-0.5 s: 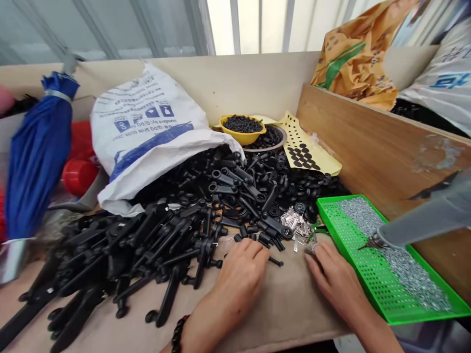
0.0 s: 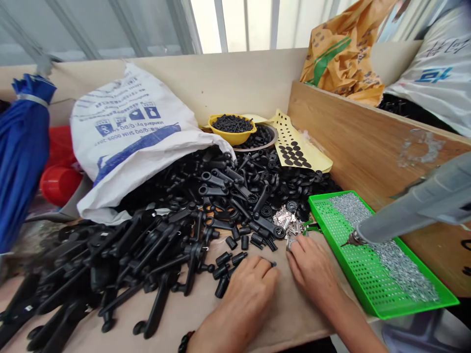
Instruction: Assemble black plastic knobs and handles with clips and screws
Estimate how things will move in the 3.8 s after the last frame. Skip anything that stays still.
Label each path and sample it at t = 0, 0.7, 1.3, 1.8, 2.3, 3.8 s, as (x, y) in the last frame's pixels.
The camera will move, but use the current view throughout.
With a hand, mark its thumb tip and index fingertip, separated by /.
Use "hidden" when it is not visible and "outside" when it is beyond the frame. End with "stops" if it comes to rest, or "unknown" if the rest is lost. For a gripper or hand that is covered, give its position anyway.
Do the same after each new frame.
worn metal lock core with flat shaft: (293, 241) (289, 242) (292, 240) (304, 243) (303, 239) hidden
left hand: (268, 281)/(274, 286) (238, 255)/(245, 251) (260, 257)/(265, 260) (289, 247)/(293, 252) (300, 248)/(296, 250) (305, 209)/(304, 205)
right hand: (291, 250)/(292, 259) (288, 253)/(289, 260) (290, 248)/(290, 256) (301, 247)/(302, 255) (301, 248)/(301, 258) unknown

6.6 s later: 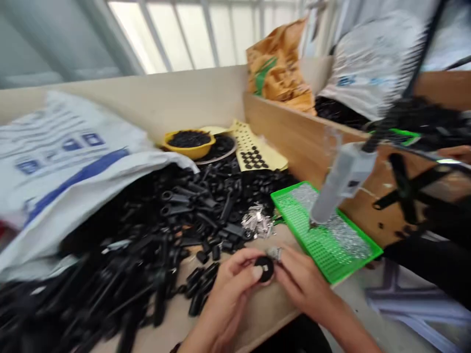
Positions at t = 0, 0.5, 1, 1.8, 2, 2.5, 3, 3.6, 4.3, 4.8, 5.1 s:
worn metal lock core with flat shaft: (274, 253) (271, 259) (277, 271) (273, 275) (273, 279) (274, 275) (274, 272) (285, 276) (280, 260) (278, 258) (277, 256)
round black plastic disc cap: (263, 268) (263, 274) (267, 284) (265, 290) (266, 293) (270, 293) (270, 292) (270, 293) (274, 271) (272, 268) (269, 266)
left hand: (263, 270)/(261, 257) (262, 274)/(264, 261) (265, 282)/(268, 270) (264, 288)/(263, 279) (265, 290)/(265, 282) (271, 290)/(271, 283) (271, 288)/(272, 281) (270, 289)/(270, 284) (210, 281)/(221, 272) (189, 277)/(201, 274) (195, 270)/(202, 261)
right hand: (275, 265)/(269, 272) (275, 274)/(273, 283) (273, 279)/(279, 296) (273, 283)/(274, 300) (274, 288)/(275, 301) (274, 281)/(276, 295) (276, 280)/(277, 295) (281, 290)/(276, 281) (276, 269)/(280, 282) (274, 265)/(277, 274) (271, 263)/(273, 274)

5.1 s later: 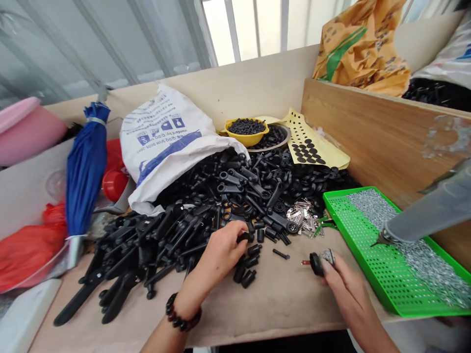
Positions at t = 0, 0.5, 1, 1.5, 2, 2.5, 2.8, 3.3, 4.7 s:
worn metal lock core with flat shaft: (327, 257) (336, 255) (329, 263) (333, 263) (322, 257) (322, 258) (323, 258) (315, 256) hidden
round black plastic disc cap: (316, 264) (321, 262) (316, 268) (325, 274) (320, 270) stops
short black plastic cylindrical sleeve: (244, 237) (297, 261) (305, 264) (316, 270) (305, 266) (311, 271) (307, 269) (302, 264) (310, 269)
left hand: (244, 242)/(251, 236) (296, 257)/(294, 255) (304, 259)/(304, 260) (310, 270)/(321, 273) (308, 273)/(314, 261) (307, 278)/(318, 272) (308, 273)/(313, 270) (307, 268)/(314, 263) (305, 271)/(316, 276)
right hand: (321, 261)/(319, 273) (331, 263)/(333, 282) (327, 271)/(327, 286) (328, 269)/(321, 275) (322, 262)/(314, 280) (316, 261)/(311, 284) (320, 260)/(313, 281) (315, 257)/(306, 275) (315, 256)/(311, 276)

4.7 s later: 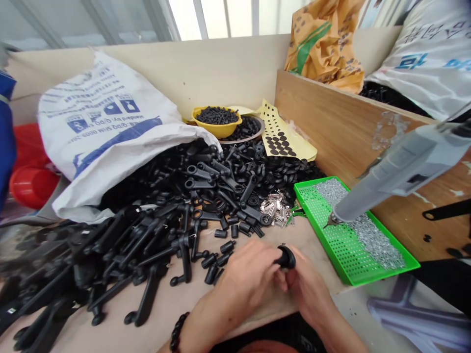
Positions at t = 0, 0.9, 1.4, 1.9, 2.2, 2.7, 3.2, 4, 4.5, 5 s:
worn metal lock core with flat shaft: hidden hidden hidden hidden hidden hidden (326, 213) (327, 230) (320, 223) (314, 239)
round black plastic disc cap: (287, 258) (283, 259) (287, 259) (290, 255) (292, 253) (299, 246) (316, 218) (316, 233) (311, 228) (306, 245)
short black plastic cylindrical sleeve: (280, 260) hidden hidden (278, 261) (282, 252) (287, 243) (304, 210) (300, 227) (298, 223) (295, 242)
black plastic handle arm: hidden hidden hidden hidden hidden hidden (299, 257) (301, 267) (305, 276) (283, 253)
left hand: (274, 263)/(285, 266) (280, 276)/(283, 272) (280, 275)/(281, 268) (275, 269)/(286, 264) (230, 218)/(237, 205) (210, 198)/(220, 191) (302, 261)/(313, 249) (300, 277)/(310, 258) (303, 294)/(319, 271) (287, 268)/(288, 234)
right hand: (285, 246)/(281, 266) (284, 252)/(276, 266) (280, 258)/(275, 272) unknown

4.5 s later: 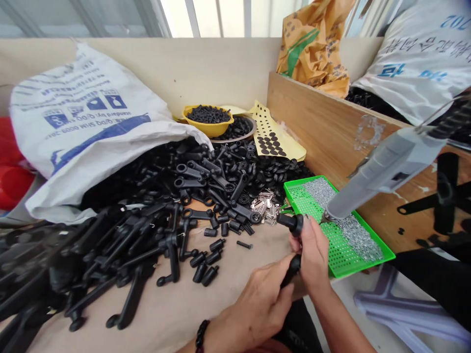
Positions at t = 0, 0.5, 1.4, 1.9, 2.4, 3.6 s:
worn metal lock core with flat shaft: (306, 220) (301, 235) hidden hidden (285, 231) (288, 233)
round black plastic disc cap: (297, 225) (293, 241) (286, 240) (281, 238) stops
short black plastic cylindrical sleeve: (286, 220) (283, 238) (281, 238) (277, 235) hidden hidden
black plastic handle arm: (291, 271) (271, 249) (271, 252) (266, 248) (266, 247) (271, 248)
left hand: (289, 288)/(305, 265) (275, 263)/(276, 231) (273, 262)/(276, 230) (270, 256)/(277, 232) (268, 255)/(274, 230) (273, 257)/(277, 232)
right hand: (301, 220)/(293, 235) (297, 240)/(297, 257) (286, 232)/(286, 252) (282, 230)/(277, 247) (280, 234)/(280, 250) (285, 236)/(281, 249)

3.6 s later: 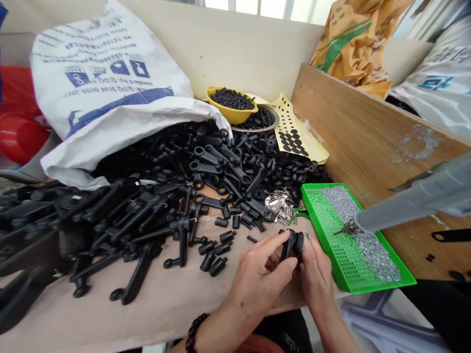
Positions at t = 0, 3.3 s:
right hand: (304, 240)/(296, 253) outside

